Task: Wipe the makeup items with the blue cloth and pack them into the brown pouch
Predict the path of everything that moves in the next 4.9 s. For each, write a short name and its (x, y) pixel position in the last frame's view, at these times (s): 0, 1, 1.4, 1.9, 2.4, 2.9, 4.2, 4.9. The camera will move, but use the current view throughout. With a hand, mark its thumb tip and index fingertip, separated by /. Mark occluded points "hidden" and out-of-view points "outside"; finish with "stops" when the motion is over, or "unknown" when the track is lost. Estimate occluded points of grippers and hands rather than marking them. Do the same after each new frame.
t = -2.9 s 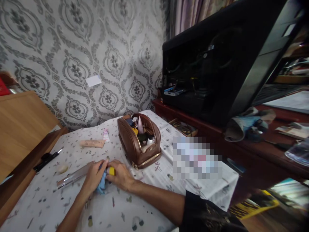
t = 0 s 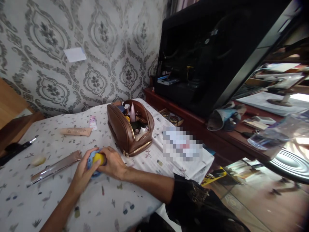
blue cloth: (92, 162) (93, 169) (90, 162) (91, 165) (87, 170) (88, 173) (120, 132) (118, 137)
jar with yellow lid: (98, 159) (98, 157) (100, 154) (98, 162) (95, 165) (95, 161) (142, 160) (139, 118)
left hand: (99, 157)/(98, 150) (97, 155)/(95, 154) (95, 156)/(93, 151) (92, 155)/(97, 155) (93, 153)/(92, 159) (91, 151)/(94, 153) (122, 136)/(131, 126) (119, 140)/(129, 131)
right hand: (96, 168)/(97, 155) (97, 164)/(97, 156) (97, 161)/(99, 154) (95, 171)/(95, 160) (93, 175)/(91, 160) (95, 169)/(94, 155) (141, 170)/(140, 153) (139, 124)/(135, 114)

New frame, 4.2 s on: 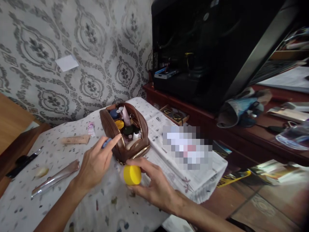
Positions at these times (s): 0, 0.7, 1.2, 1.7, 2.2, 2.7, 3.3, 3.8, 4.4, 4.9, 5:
blue cloth: (106, 143) (104, 149) stops
jar with yellow lid: (131, 175) (125, 123) hidden hidden hidden (114, 131) (114, 131) (114, 131) (114, 131) (114, 131) hidden
left hand: (108, 148)/(119, 135) (107, 152)/(116, 140) (107, 152)/(115, 141) (108, 152)/(114, 142) (108, 152)/(115, 140) stops
right hand: (129, 186)/(127, 166) (125, 132)/(120, 122) (117, 133)/(116, 135) (116, 135)/(114, 134) (120, 135)/(116, 133) (135, 146)/(127, 151) (137, 146)/(125, 147) (127, 138)/(132, 144) (122, 132)/(126, 138) stops

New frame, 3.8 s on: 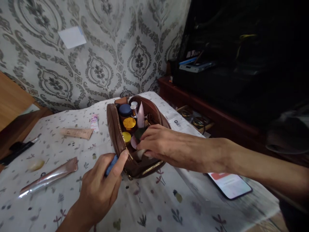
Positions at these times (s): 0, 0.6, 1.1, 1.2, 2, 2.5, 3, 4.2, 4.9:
blue cloth: (111, 166) (112, 165) (114, 164) (112, 164) (38, 176) (41, 169) (21, 171) (24, 162) (41, 157)
small dark jar with black lid: (17, 147) (17, 147) (17, 147) (17, 147) (17, 147) (17, 147) (17, 147) (26, 144) (47, 140)
pale gold cosmetic tube: (142, 153) (142, 150) (142, 151) (141, 151) (142, 146) (143, 144) stops
left hand: (115, 168)/(127, 151) (115, 166)/(127, 151) (117, 167)/(128, 151) (116, 168)/(126, 151) (34, 164)/(34, 157) (39, 163)/(40, 157) (9, 157)/(14, 157) (20, 147)/(23, 148) unknown
right hand: (144, 152)/(150, 160) (137, 141)/(142, 149) (135, 137)/(139, 146) (135, 137)/(138, 145) (116, 164)/(107, 159) (75, 206)/(70, 209) (79, 202)/(76, 204) (84, 201)/(79, 200) (84, 201)/(78, 201)

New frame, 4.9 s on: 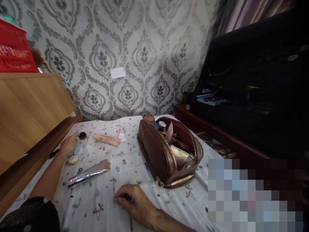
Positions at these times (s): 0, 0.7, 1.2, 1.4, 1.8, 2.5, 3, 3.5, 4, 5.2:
blue cloth: (75, 155) (88, 153) (95, 159) (97, 166) (112, 170) (118, 172) (121, 155) (120, 183) (125, 184) (116, 187)
small dark jar with black lid: (81, 141) (95, 141) (104, 150) (111, 151) (121, 148) (125, 153) (124, 150) (129, 170) (129, 172) (125, 183)
right hand: (120, 201)/(113, 200) (119, 200)/(112, 202) (118, 201)/(112, 202) (118, 201)/(112, 202) (124, 186)/(118, 185) (131, 174)/(128, 160) (131, 174)/(130, 158) (128, 179)/(127, 164) (129, 181)/(125, 167) (122, 196)/(119, 181)

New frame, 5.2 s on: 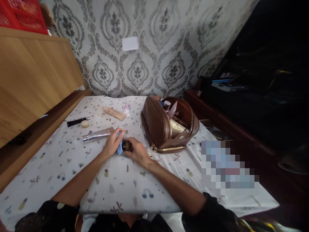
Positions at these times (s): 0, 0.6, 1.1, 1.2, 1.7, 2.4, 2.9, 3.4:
blue cloth: (120, 145) (124, 147) (123, 147) (123, 147) (122, 148) (122, 147) (137, 143) (173, 128)
small dark jar with black lid: (127, 146) (130, 142) (130, 142) (130, 142) (130, 144) (129, 142) (148, 136) (210, 102)
left hand: (124, 132)/(125, 133) (130, 139)/(130, 137) (130, 138)/(127, 140) (129, 138)/(127, 140) (127, 135)/(127, 139) (127, 137)/(129, 138) (141, 129)/(143, 129) (174, 125)/(181, 118)
right hand: (124, 152)/(123, 142) (125, 147)/(127, 141) (127, 148)/(128, 142) (126, 147)/(128, 141) (124, 143)/(127, 141) (128, 139)/(127, 141) (149, 142)/(144, 133) (209, 105)/(208, 98)

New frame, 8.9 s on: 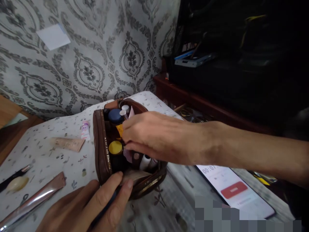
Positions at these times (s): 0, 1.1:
right hand: (127, 144)/(133, 151) (117, 167)/(126, 169)

